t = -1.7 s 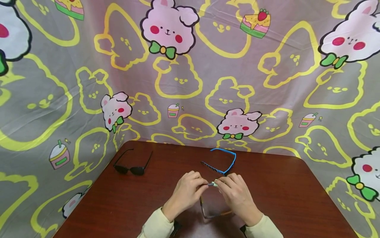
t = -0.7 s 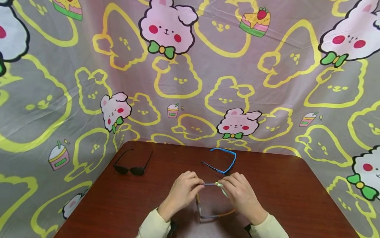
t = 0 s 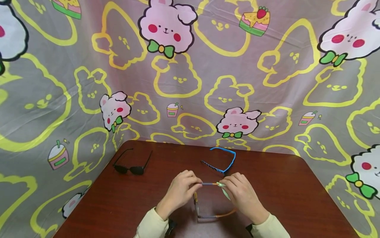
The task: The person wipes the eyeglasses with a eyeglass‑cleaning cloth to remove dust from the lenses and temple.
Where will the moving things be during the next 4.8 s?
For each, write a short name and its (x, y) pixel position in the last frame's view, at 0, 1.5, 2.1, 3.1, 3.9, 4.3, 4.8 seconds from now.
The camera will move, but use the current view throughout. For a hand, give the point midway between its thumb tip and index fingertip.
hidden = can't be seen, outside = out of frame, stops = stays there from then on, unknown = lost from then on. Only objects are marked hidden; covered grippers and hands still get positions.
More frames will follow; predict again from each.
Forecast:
clear eyeglasses with orange temples: (202, 203) (201, 202) (201, 201) (186, 187) (174, 174) (173, 175) (171, 172)
light green cleaning cloth: (223, 189) (229, 190) (232, 189) (246, 186) (246, 195) (244, 198) (240, 200)
left hand: (202, 185) (198, 182) (196, 182) (173, 172) (159, 169) (158, 170) (155, 171)
right hand: (220, 185) (224, 183) (227, 182) (244, 175) (244, 182) (241, 187) (238, 189)

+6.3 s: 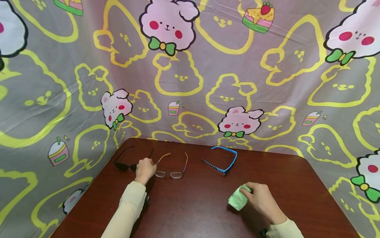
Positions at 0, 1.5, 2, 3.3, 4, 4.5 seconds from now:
blue-framed sunglasses: (226, 161) (226, 162) (224, 165) (221, 163) (220, 159) (218, 166)
light green cleaning cloth: (239, 198) (254, 189) (255, 189) (256, 180) (256, 176) (257, 168)
left hand: (154, 167) (222, 173) (221, 179) (219, 163) (207, 162) (202, 169)
right hand: (241, 191) (258, 187) (259, 187) (259, 182) (259, 176) (261, 169)

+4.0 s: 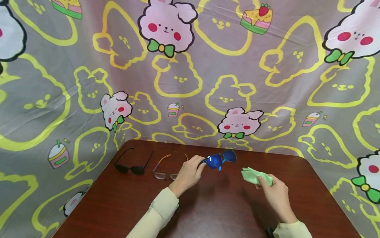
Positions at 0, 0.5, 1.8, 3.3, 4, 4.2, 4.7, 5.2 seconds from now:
blue-framed sunglasses: (220, 160) (218, 167) (219, 168) (222, 170) stops
light green cleaning cloth: (255, 177) (257, 169) (249, 162) (231, 171) (237, 170) (239, 169) (233, 169) (228, 168)
left hand: (206, 163) (201, 170) (203, 175) (205, 173) (203, 172) (203, 172) (203, 171) (206, 171)
right hand: (258, 177) (260, 170) (251, 164) (233, 174) (240, 174) (240, 172) (233, 172) (228, 172)

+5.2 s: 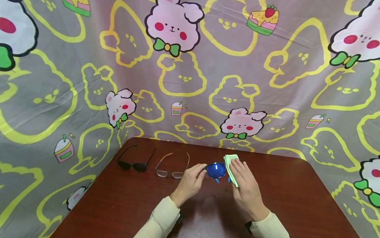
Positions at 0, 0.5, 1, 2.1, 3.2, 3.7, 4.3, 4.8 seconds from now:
light green cleaning cloth: (231, 168) (227, 170) (224, 174) (219, 179) (222, 175) (238, 168) (245, 168) (246, 168)
right hand: (231, 172) (228, 174) (223, 176) (218, 182) (220, 177) (237, 169) (243, 167) (244, 167)

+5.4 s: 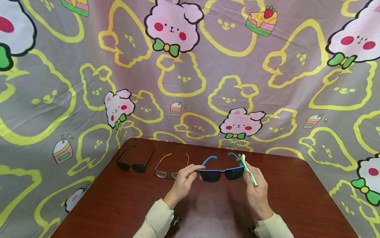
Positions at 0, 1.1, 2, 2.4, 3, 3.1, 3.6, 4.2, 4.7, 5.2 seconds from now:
blue-framed sunglasses: (222, 171) (218, 170) (214, 175) (216, 176) (219, 176) (220, 176) (220, 176) (220, 179) (220, 181) (220, 184)
light green cleaning cloth: (248, 170) (242, 176) (236, 182) (236, 179) (240, 180) (240, 180) (241, 181) (240, 180) (242, 178) (243, 177)
left hand: (201, 171) (200, 168) (197, 168) (199, 171) (201, 175) (201, 175) (202, 175) (203, 179) stops
right hand: (246, 169) (244, 171) (235, 178) (237, 176) (241, 176) (241, 176) (242, 175) (242, 175) (243, 173) (245, 172)

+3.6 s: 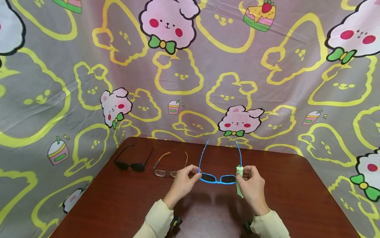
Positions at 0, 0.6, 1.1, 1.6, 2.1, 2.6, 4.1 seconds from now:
blue-framed sunglasses: (219, 175) (219, 178) (219, 179) (218, 182) (217, 184) (217, 185) (210, 182)
light green cleaning cloth: (239, 179) (239, 178) (240, 176) (242, 175) (243, 174) (244, 172) (250, 165)
left hand: (201, 174) (202, 178) (201, 179) (202, 181) (201, 183) (202, 184) (197, 181)
right hand: (240, 173) (241, 173) (242, 171) (244, 170) (245, 169) (247, 168) (253, 160)

